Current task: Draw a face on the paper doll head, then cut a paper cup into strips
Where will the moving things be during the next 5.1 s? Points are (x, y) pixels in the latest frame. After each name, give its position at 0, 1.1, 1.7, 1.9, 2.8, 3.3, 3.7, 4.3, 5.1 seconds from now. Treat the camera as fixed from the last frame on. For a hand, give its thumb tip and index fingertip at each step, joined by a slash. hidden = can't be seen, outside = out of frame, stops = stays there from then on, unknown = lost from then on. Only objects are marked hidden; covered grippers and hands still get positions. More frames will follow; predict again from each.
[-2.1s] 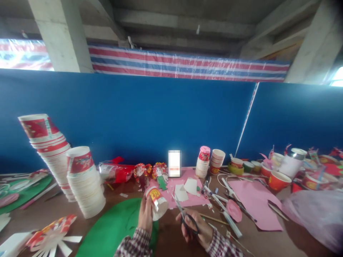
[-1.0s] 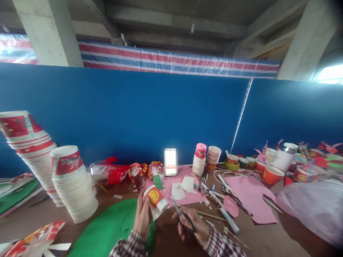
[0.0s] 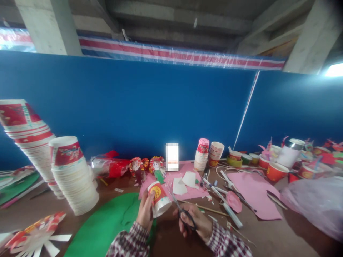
red and white paper cup with gold emblem: (159, 198) (153, 192) (155, 195) (156, 196) (160, 198) stops
black-handled scissors: (181, 210) (180, 213) (177, 220) stops
left hand: (155, 190)/(155, 185) (147, 188)/(147, 185) (150, 189)/(151, 186) (152, 189)/(151, 186) (155, 191)/(155, 189) stops
right hand: (182, 212)/(174, 215) (181, 216)/(174, 219) (176, 227)/(173, 226) (175, 228)/(173, 227) (174, 230)/(171, 227) (174, 230)/(172, 227) (174, 228)/(172, 227) stops

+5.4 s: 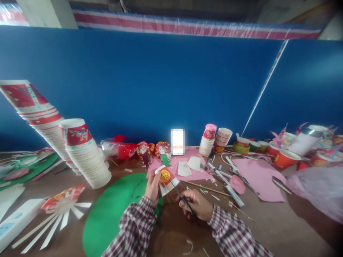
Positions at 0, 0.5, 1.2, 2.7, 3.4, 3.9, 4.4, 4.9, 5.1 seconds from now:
red and white paper cup with gold emblem: (167, 178) (168, 179) (168, 180) (171, 182) stops
left hand: (161, 171)/(162, 169) (162, 172)/(164, 170) (162, 172)/(163, 170) (165, 174)/(167, 171) (167, 175)/(168, 172) (167, 175)/(169, 172) (166, 175)/(167, 172) (165, 175)/(166, 170) (164, 175)/(165, 169)

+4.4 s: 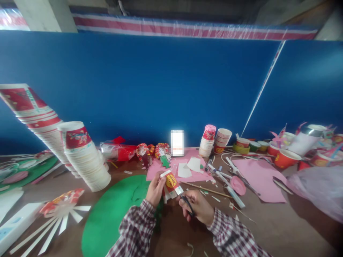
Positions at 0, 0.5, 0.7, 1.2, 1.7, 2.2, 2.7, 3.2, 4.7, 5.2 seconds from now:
right hand: (178, 203)/(177, 203) (182, 201)/(180, 205) (183, 202)/(180, 204) (183, 200)/(180, 204) (188, 194)/(180, 204) (184, 197)/(178, 203) stops

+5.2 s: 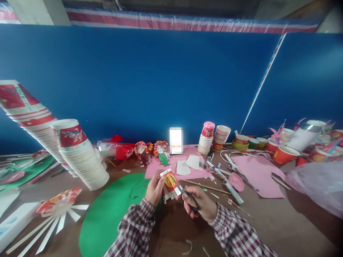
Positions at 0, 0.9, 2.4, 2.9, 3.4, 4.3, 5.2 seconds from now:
red and white paper cup with gold emblem: (170, 183) (170, 184) (157, 179) (158, 179) (163, 180) stops
black-handled scissors: (184, 192) (183, 195) (182, 200) (179, 202) (181, 199) stops
left hand: (165, 176)/(167, 173) (165, 177)/(166, 171) (149, 167)/(155, 165) (151, 168)/(156, 166) (158, 170)/(159, 169) stops
right hand: (182, 194)/(177, 201) (183, 196)/(177, 203) (186, 205)/(178, 209) (178, 212)/(175, 210) (180, 205)/(176, 206) stops

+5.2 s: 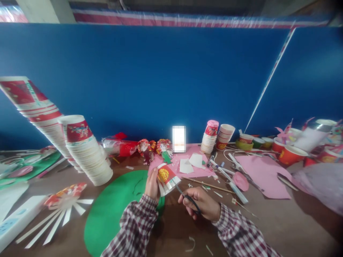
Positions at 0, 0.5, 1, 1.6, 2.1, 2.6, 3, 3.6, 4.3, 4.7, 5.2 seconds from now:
red and white paper cup with gold emblem: (167, 178) (167, 177) (167, 177) (170, 179) (170, 179) (170, 179) (172, 182) stops
left hand: (160, 167)/(164, 166) (160, 167)/(164, 166) (160, 167)/(163, 166) (163, 168)/(165, 169) (162, 168)/(165, 169) (162, 168)/(164, 167) (165, 170)/(167, 169) (165, 170)/(168, 169) stops
right hand: (183, 199)/(180, 203) (183, 199)/(180, 202) (182, 201)/(178, 203) (183, 198)/(178, 202) (183, 198)/(180, 203) (182, 198)/(180, 202) (183, 196)/(179, 201) (182, 196)/(180, 200) (184, 193)/(181, 200) (189, 189)/(183, 201) (189, 190)/(184, 200)

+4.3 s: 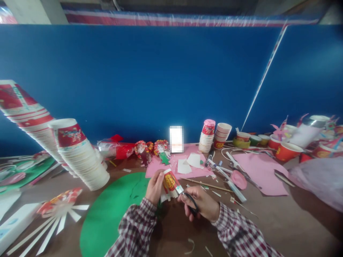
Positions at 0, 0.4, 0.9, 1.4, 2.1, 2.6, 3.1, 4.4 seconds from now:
red and white paper cup with gold emblem: (171, 183) (171, 183) (171, 185) (172, 185) (171, 184) (171, 184) (171, 184) (157, 178)
black-handled scissors: (184, 193) (186, 192) (185, 191) (185, 192) (185, 193) (185, 193) (186, 192) (181, 202)
left hand: (165, 172)/(167, 171) (166, 173)/(167, 172) (165, 172)/(168, 172) (165, 173)/(168, 173) (164, 173)/(167, 172) (164, 173)/(167, 173) (164, 173)/(167, 172) (150, 167)/(153, 166)
right hand: (181, 195)/(179, 202) (187, 190)/(181, 203) (186, 192)/(182, 202) (185, 191)/(180, 202) (185, 192)/(180, 202) (185, 192)/(181, 202) (185, 192)/(181, 202) (182, 208)/(178, 214)

